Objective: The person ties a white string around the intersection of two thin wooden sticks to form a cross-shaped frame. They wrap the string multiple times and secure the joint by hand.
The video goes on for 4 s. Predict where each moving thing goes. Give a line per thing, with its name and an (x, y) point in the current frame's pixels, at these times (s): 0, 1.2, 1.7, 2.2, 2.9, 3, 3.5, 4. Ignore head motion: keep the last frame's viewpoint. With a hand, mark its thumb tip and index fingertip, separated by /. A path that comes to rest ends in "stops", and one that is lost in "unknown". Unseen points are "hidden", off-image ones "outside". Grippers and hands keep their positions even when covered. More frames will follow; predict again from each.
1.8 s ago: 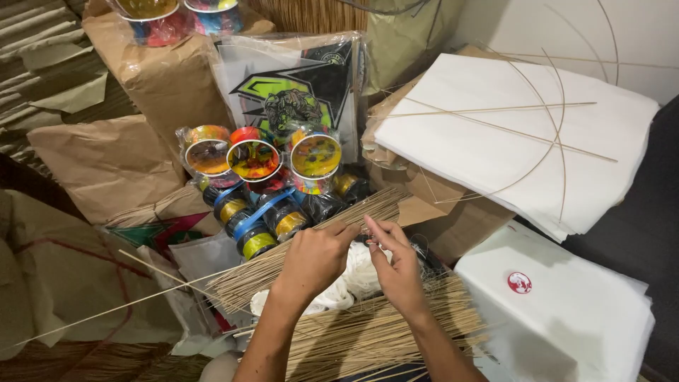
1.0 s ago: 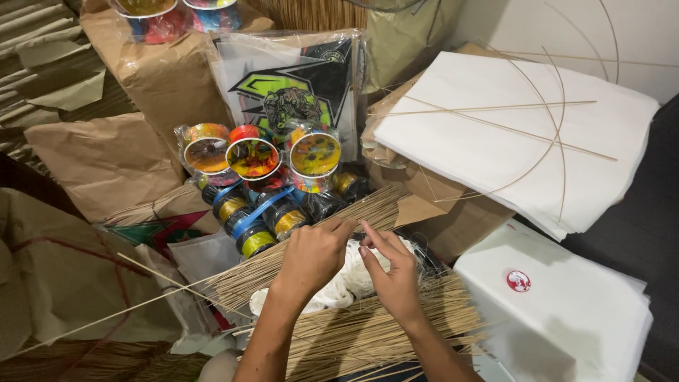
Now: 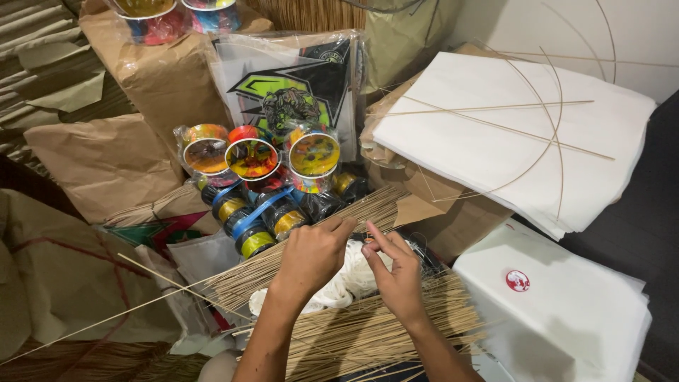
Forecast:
left hand: (337, 235)/(348, 228) (335, 233)/(346, 229) (334, 238)/(347, 229) (345, 236)/(351, 236) (346, 240)/(355, 237) (345, 241)/(355, 238) (345, 244)/(352, 244) (345, 241)/(353, 238)
right hand: (365, 249)/(371, 220) (361, 260)/(361, 247) (364, 257)/(362, 251) (371, 254)/(368, 253) (368, 238)/(369, 221) stops

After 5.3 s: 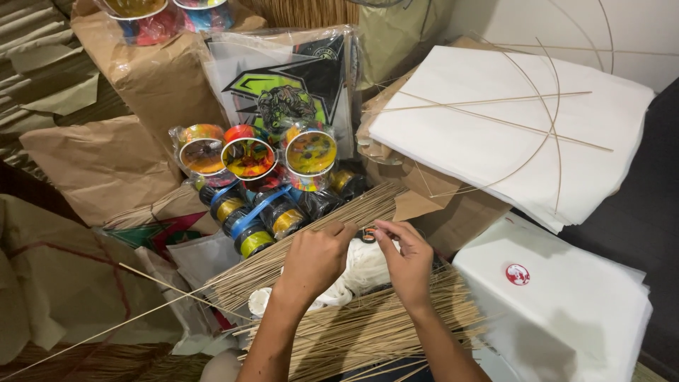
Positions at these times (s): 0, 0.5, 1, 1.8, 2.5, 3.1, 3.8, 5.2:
cross-shaped frame of two thin wooden sticks: (188, 295) (191, 291) (188, 292) (186, 299) (194, 298) (199, 300) (199, 310) (198, 304)
thin white string: (370, 229) (373, 226) (360, 240) (366, 235) (367, 228) stops
right hand: (373, 233)/(373, 220) (381, 227)/(377, 221) (357, 250)/(360, 238) (371, 239)/(372, 235) (372, 231)/(368, 217) stops

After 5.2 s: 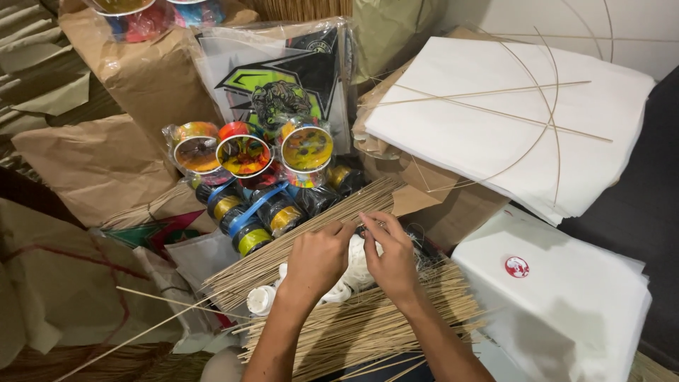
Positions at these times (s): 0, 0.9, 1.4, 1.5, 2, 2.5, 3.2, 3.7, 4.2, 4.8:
cross-shaped frame of two thin wooden sticks: (193, 306) (191, 305) (193, 312) (194, 313) (193, 313) (193, 314) (191, 313) (192, 312) (194, 308) (182, 317)
left hand: (343, 238)/(352, 235) (343, 242)/(350, 240) (339, 239)/(349, 233) (338, 237)/(348, 232) (338, 235)/(348, 226) (337, 235)/(347, 228) (334, 233)/(342, 220) (340, 237)/(351, 231) (343, 241)/(354, 234) (330, 235)/(340, 227)
right hand: (368, 232)/(360, 212) (367, 233)/(356, 214) (367, 235)/(354, 215) (367, 236)/(355, 217) (366, 239)/(353, 222) (367, 246)/(351, 230) (367, 247)/(361, 235) (374, 226)/(372, 222) (371, 219)/(370, 215) (371, 226)/(368, 221)

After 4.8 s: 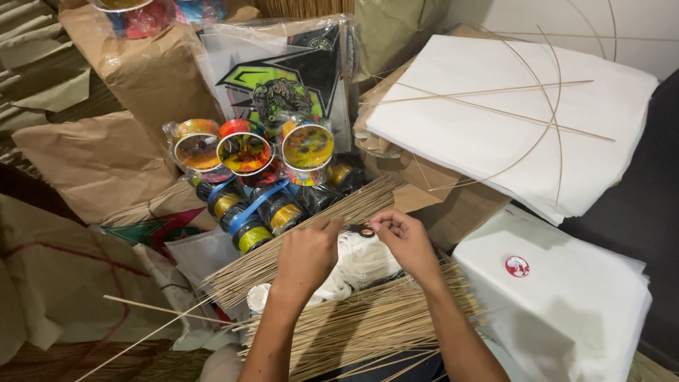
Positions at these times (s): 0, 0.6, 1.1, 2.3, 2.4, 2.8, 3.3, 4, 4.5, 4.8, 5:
cross-shaped frame of two thin wooden sticks: (182, 314) (187, 314) (194, 312) (202, 321) (202, 319) (201, 318) (197, 314) (199, 298) (194, 290) (198, 280) (197, 280)
thin white string: (368, 225) (362, 235) (365, 220) (354, 227) (354, 228) (354, 235) (370, 253) (359, 231) (366, 224) (367, 217) (356, 232)
left hand: (331, 233)/(342, 225) (335, 234)/(343, 228) (341, 238)/(348, 234) (339, 232)/(350, 219) (340, 233)/(352, 221) (338, 231)/(349, 221) (333, 231)/(346, 210) (344, 225)/(355, 216) (340, 227)/(349, 223) stops
right hand: (372, 225)/(369, 219) (372, 236)/(371, 235) (366, 224)/(368, 208) (360, 237)/(353, 221) (359, 239)/(351, 224) (360, 243)/(351, 231) (374, 256)/(372, 255) (362, 235)/(358, 229) (370, 231)/(364, 214) (370, 218)/(365, 206) (354, 238)/(354, 225)

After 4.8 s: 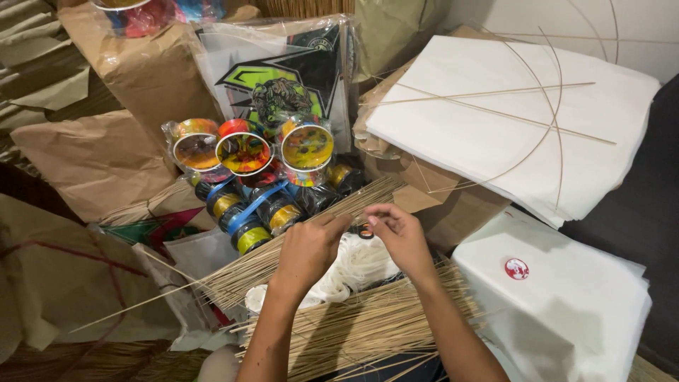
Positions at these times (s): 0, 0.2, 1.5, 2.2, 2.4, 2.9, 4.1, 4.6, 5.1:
cross-shaped frame of two thin wooden sticks: (195, 282) (194, 282) (208, 300) (206, 300) (203, 299) (203, 303) stops
thin white string: (366, 220) (355, 234) (368, 224) (360, 223) (358, 223) stops
right hand: (369, 220)/(364, 208) (353, 240)/(353, 227) (378, 225)/(370, 219) (363, 226)/(359, 210) (362, 229)/(358, 212) (358, 234)/(354, 210) (362, 237)/(357, 218) (362, 235)/(354, 220) (361, 235)/(353, 225)

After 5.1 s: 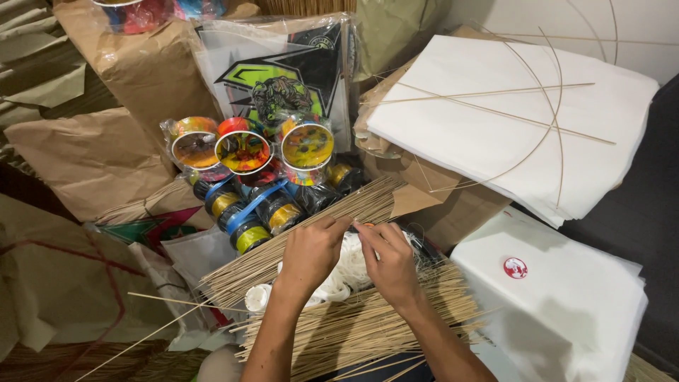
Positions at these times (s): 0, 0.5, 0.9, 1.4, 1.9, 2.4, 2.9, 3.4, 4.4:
right hand: (362, 234)/(354, 223) (367, 228)/(366, 215) (365, 227)/(369, 210) (371, 224)/(375, 209) (366, 227)/(370, 216) (366, 228)/(368, 216) (365, 227)/(367, 217) (366, 230)/(368, 223) (372, 223)/(368, 219)

